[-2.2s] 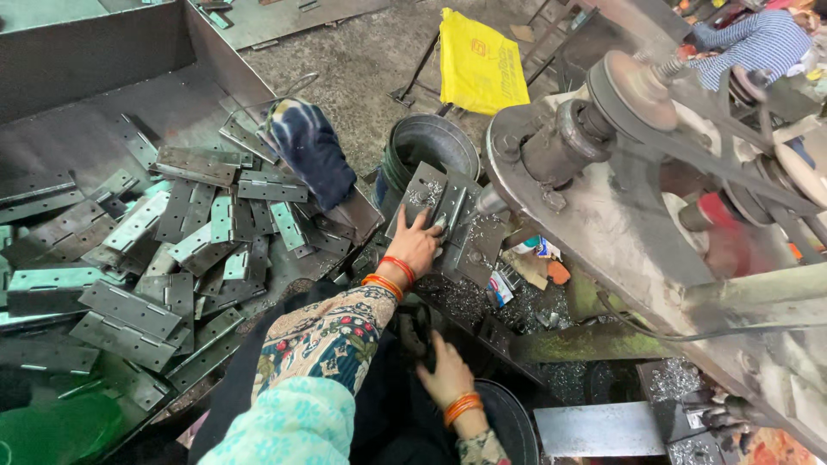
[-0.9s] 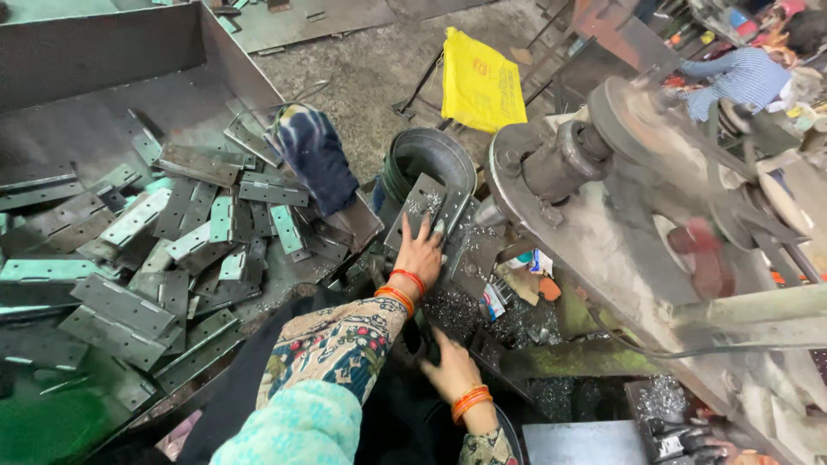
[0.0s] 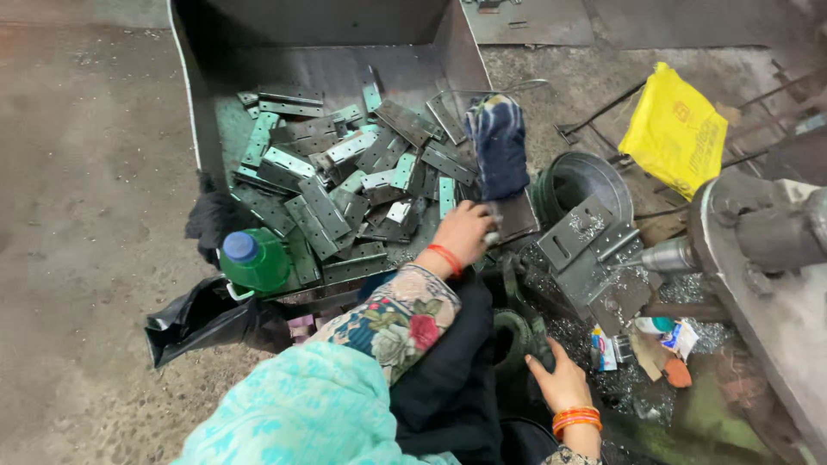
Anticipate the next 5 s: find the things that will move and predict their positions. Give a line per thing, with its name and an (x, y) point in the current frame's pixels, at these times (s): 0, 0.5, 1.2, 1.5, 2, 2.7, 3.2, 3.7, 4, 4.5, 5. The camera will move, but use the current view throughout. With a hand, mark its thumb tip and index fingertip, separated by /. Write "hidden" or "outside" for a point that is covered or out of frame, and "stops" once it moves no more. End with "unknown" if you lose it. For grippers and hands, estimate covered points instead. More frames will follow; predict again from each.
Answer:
steel hinge: (616, 247) (616, 247) (616, 247) (616, 247) (616, 247) (616, 247) (633, 226) (629, 218) hidden hidden hidden
steel hinge: (324, 208) (334, 193) (363, 183) (390, 197) (393, 196) (582, 265) (596, 254) (590, 249) (599, 250) (606, 244) (606, 245)
dark metal drill press lever: (541, 351) (548, 350) (546, 350) (547, 350) (543, 352) (528, 345) (493, 367) (519, 350) (494, 366) (495, 363) (519, 355)
left hand: (487, 239)/(494, 223) (351, 216)/(339, 191) (373, 214)/(373, 181) (396, 220)/(405, 201) (393, 220)/(395, 200) (561, 296)/(565, 288) (558, 290)/(574, 278) (566, 280)/(563, 266) (562, 274)/(563, 265) (579, 269)/(578, 264) (576, 272)/(575, 259)
right hand: (529, 357)/(551, 337) (533, 355)/(556, 335) (532, 356)/(555, 335) (532, 357)/(556, 336) (528, 357)/(550, 335) (519, 357)/(543, 335) (478, 371)/(513, 346) (506, 365)/(532, 343) (476, 374)/(513, 351) (486, 371)/(519, 352) (507, 364)/(535, 343)

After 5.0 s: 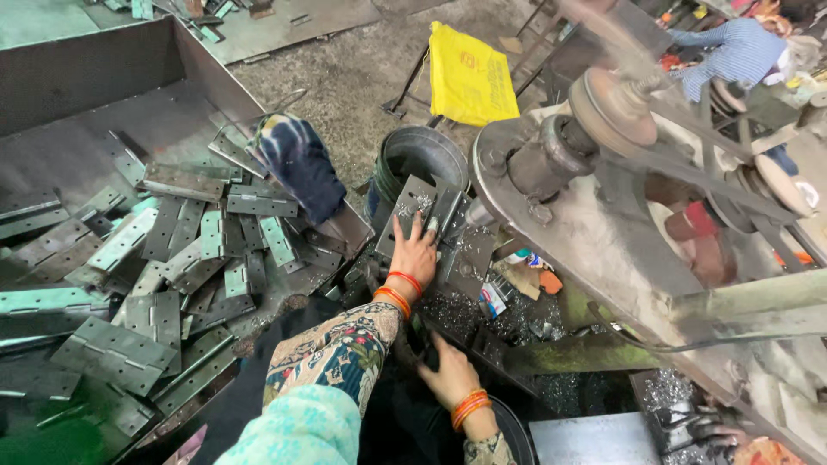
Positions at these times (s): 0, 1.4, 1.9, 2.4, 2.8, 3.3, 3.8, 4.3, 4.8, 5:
steel hinge: (448, 217) (441, 267) (446, 258) (439, 244) (439, 239) (445, 232) (447, 225) (446, 225) (450, 218) (449, 218)
dark metal drill press lever: (428, 351) (449, 323) (446, 361) (438, 343) (419, 368) (415, 373) (417, 372) (427, 359) (433, 345) (424, 360)
left hand: (438, 252)/(433, 239) (432, 282)/(436, 268) (410, 241)/(410, 216) (428, 280)/(426, 260) (430, 276)/(425, 263) (429, 263)/(429, 254) (430, 263)/(430, 254) (434, 257)/(432, 254) stops
right hand: (420, 368)/(436, 333) (443, 334)/(460, 311) (466, 294)/(472, 281) (432, 352)/(450, 319) (409, 384)/(432, 346) (406, 390)/(428, 351) (409, 383)/(432, 347) (419, 380)/(435, 342) (425, 366)/(440, 330) (416, 377)/(435, 338)

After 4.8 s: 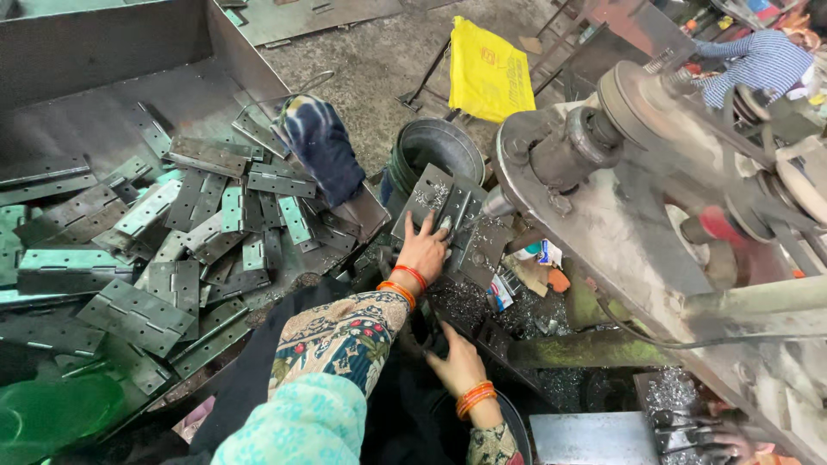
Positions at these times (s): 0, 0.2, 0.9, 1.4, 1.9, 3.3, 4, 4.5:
dark metal drill press lever: (437, 340) (427, 354) (434, 349) (436, 341) (430, 352) (431, 346) (432, 347) (419, 362)
right hand: (428, 359)/(444, 325) (419, 369)/(438, 333) (424, 364)/(441, 330) (424, 359)/(441, 326) (423, 364)/(440, 329) (426, 364)/(442, 328) (425, 371)/(440, 332) (409, 378)/(430, 340)

